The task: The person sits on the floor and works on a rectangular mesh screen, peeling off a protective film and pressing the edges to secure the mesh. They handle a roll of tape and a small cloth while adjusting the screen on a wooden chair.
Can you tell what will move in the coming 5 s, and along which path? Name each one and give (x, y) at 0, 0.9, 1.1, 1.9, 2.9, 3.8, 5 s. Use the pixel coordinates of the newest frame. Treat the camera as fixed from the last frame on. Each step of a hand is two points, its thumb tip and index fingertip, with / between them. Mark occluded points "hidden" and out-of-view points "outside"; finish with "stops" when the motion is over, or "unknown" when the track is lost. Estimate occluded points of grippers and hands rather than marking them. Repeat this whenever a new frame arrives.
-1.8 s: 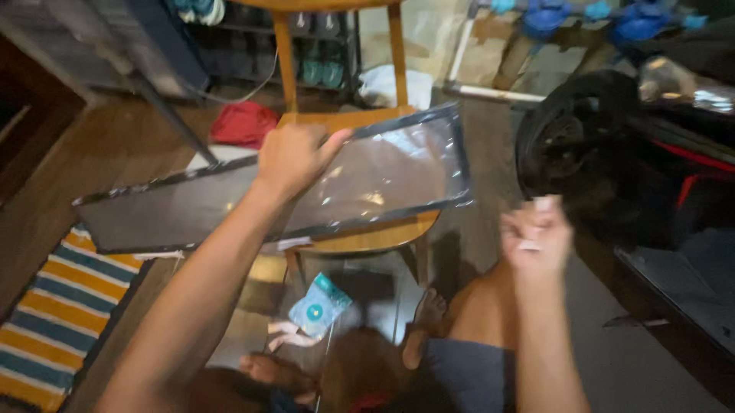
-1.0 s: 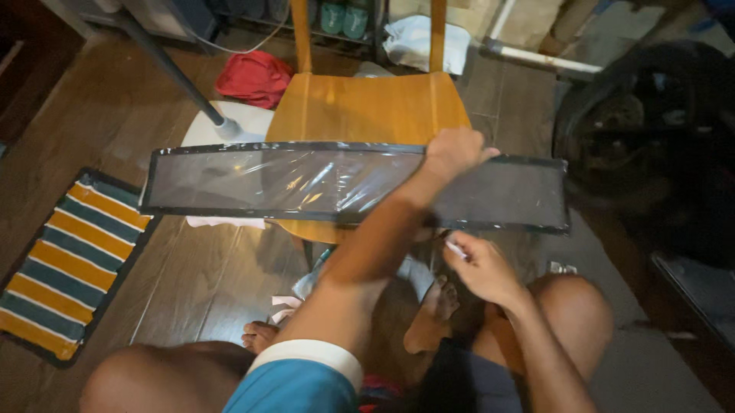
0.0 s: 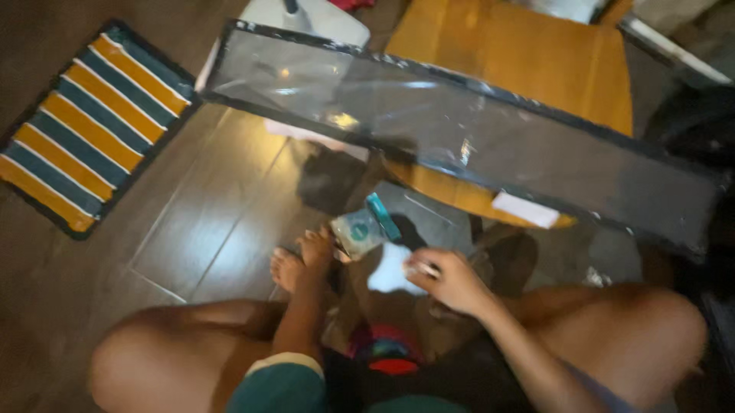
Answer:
black-framed mesh screen: (459, 130) (459, 130) (459, 130) (459, 130) (487, 116) (512, 124) (527, 96)
crumpled white backing paper: (425, 270) (418, 242) (443, 245) (479, 203) hidden (361, 173) hidden
short white backing strip: (525, 209) (525, 209) (525, 209) (525, 209) (553, 191) hidden hidden
left hand: (332, 254)/(317, 251) (407, 235)/(412, 234) (437, 235)/(457, 236) (503, 199)/(502, 190) (521, 173)/(516, 167) (372, 191)/(360, 164) (325, 96)/(328, 106)
right hand: (410, 280)/(409, 270) (441, 248)/(439, 240) (462, 252)/(466, 244) (555, 186)/(578, 163) (476, 154)/(481, 155) (507, 176)/(511, 151) (292, 88)/(294, 87)

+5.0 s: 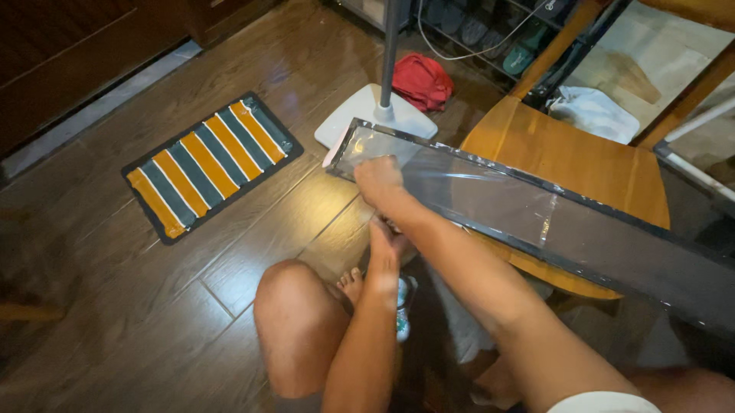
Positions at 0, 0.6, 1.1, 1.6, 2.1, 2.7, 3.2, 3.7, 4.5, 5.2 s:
black-framed mesh screen: (549, 221) (550, 223) (558, 206) (558, 206) (549, 190) (544, 187) (547, 179) (551, 185) (560, 201) (560, 201)
crumpled white backing paper: hidden (404, 286) (363, 235) (339, 202) (342, 173) (337, 146) (291, 126) (289, 115) (440, 306) (460, 324)
left hand: (387, 189)/(388, 197) (388, 256)/(396, 258) (359, 215)/(376, 213) (304, 178)/(315, 169) (337, 118)/(351, 124) (333, 92)/(345, 89) (265, 70)/(288, 74) (298, 45)/(296, 67) (498, 309)/(491, 300) (415, 179)/(411, 190)
right hand: (364, 179)/(365, 178) (366, 184)/(373, 178) (382, 234)/(384, 206) (375, 190)/(377, 177) (345, 147)/(344, 138) (345, 144)/(342, 138) (348, 149)/(349, 136) (345, 152)/(356, 125) (526, 277)/(521, 267) (515, 287)/(522, 276)

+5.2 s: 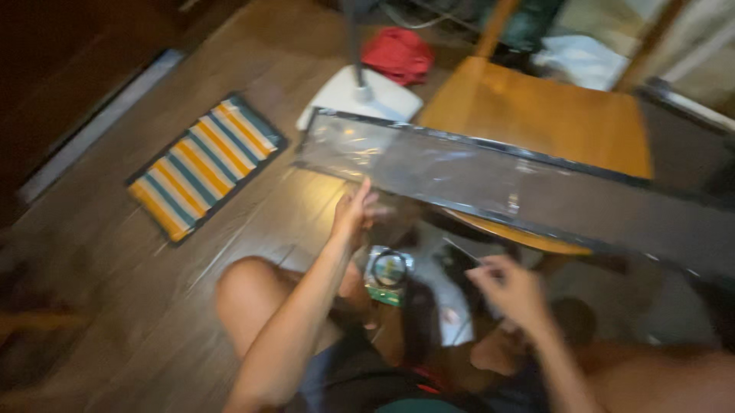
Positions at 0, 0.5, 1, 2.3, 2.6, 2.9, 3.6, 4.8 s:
black-framed mesh screen: (517, 189) (517, 189) (517, 189) (499, 176) (496, 173) (495, 171) (497, 170) (470, 159)
crumpled white backing paper: (449, 308) (465, 319) stops
left hand: (368, 178)/(371, 187) (290, 140)/(294, 148) (279, 144)/(291, 145) (282, 149)/(291, 144) (285, 147)/(292, 142) (288, 149)/(294, 144) (287, 148)/(292, 142) (299, 124)/(310, 122)
right hand: (475, 275)/(485, 263) (573, 229)/(573, 235) (349, 163)/(353, 153) (286, 150)/(284, 145) (289, 151)/(287, 146) (300, 153)/(299, 149) (328, 156)/(327, 153) (319, 122)/(319, 115)

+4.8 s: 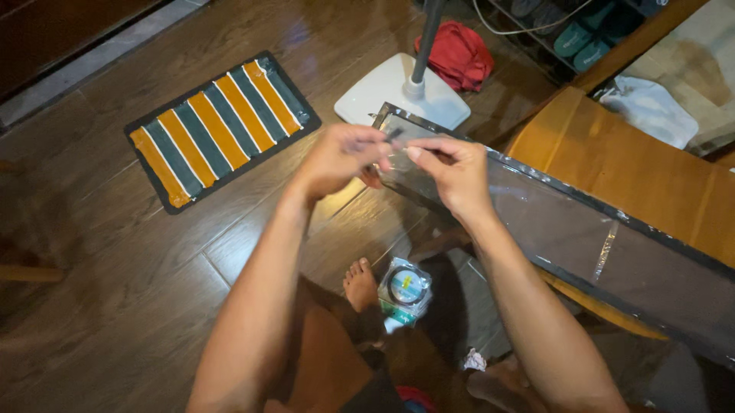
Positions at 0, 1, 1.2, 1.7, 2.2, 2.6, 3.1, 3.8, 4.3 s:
left hand: (388, 150)/(397, 148) (352, 146)/(340, 161) (354, 151)/(342, 165) (360, 165)/(345, 174) (361, 165)/(348, 169) stops
right hand: (411, 152)/(411, 142) (394, 194)/(397, 188) (394, 191)/(398, 188) (394, 194)/(393, 186) (394, 188)/(396, 188) (396, 175)/(399, 178) (396, 193)/(396, 176) (397, 193)/(399, 181) (392, 184)/(393, 176)

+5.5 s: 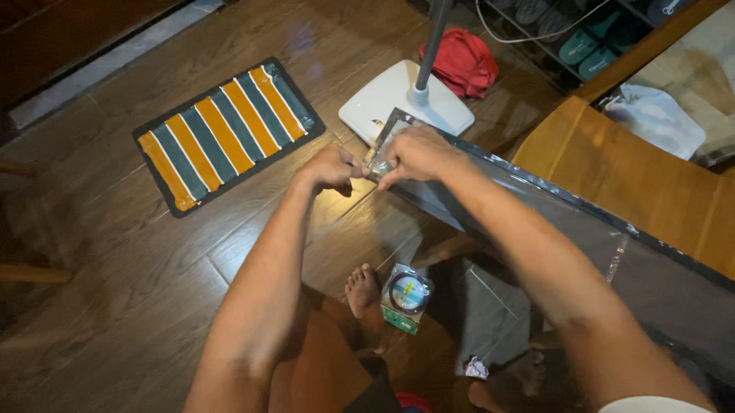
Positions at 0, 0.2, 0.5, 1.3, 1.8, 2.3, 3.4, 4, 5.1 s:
black-framed mesh screen: (616, 262) (617, 261) (617, 263) (617, 271) (617, 268) (616, 268) (627, 282) stops
left hand: (371, 172)/(364, 174) (370, 174)/(363, 178) (373, 172)/(362, 176) (374, 169)/(362, 175) (372, 167)/(364, 170) (383, 172)/(362, 175) (361, 158)/(357, 169) (369, 243)/(368, 242) (472, 313)/(477, 318)
right hand: (385, 192)/(407, 169) (385, 189)/(404, 167) (392, 198)/(404, 176) (391, 193)/(396, 193) (392, 190)/(397, 187) (388, 189)/(395, 193) (393, 168)/(398, 170) (450, 332)/(450, 327) (485, 332)/(486, 334)

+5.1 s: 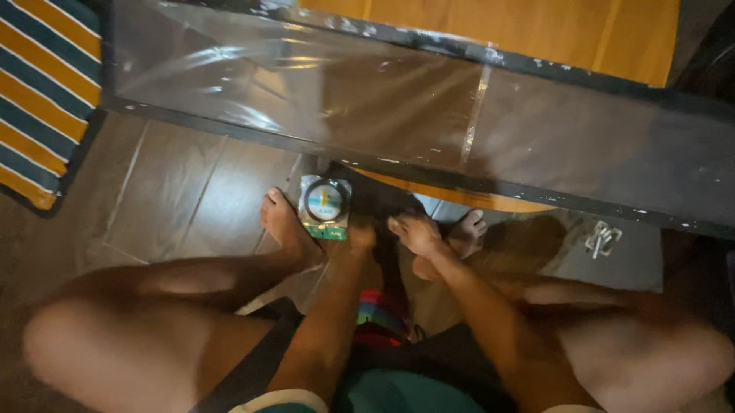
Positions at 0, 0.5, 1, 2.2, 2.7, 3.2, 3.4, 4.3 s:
crumpled white backing paper: hidden (310, 213) (322, 245) outside outside outside (543, 339) (541, 329)
left hand: (376, 200)/(384, 203) (290, 179)/(319, 190) (313, 199)/(317, 232) outside outside outside (548, 321)/(546, 318) (557, 292)/(530, 298)
right hand: (382, 220)/(387, 220) (306, 221)/(308, 215) (403, 327)/(412, 306) outside outside outside outside outside

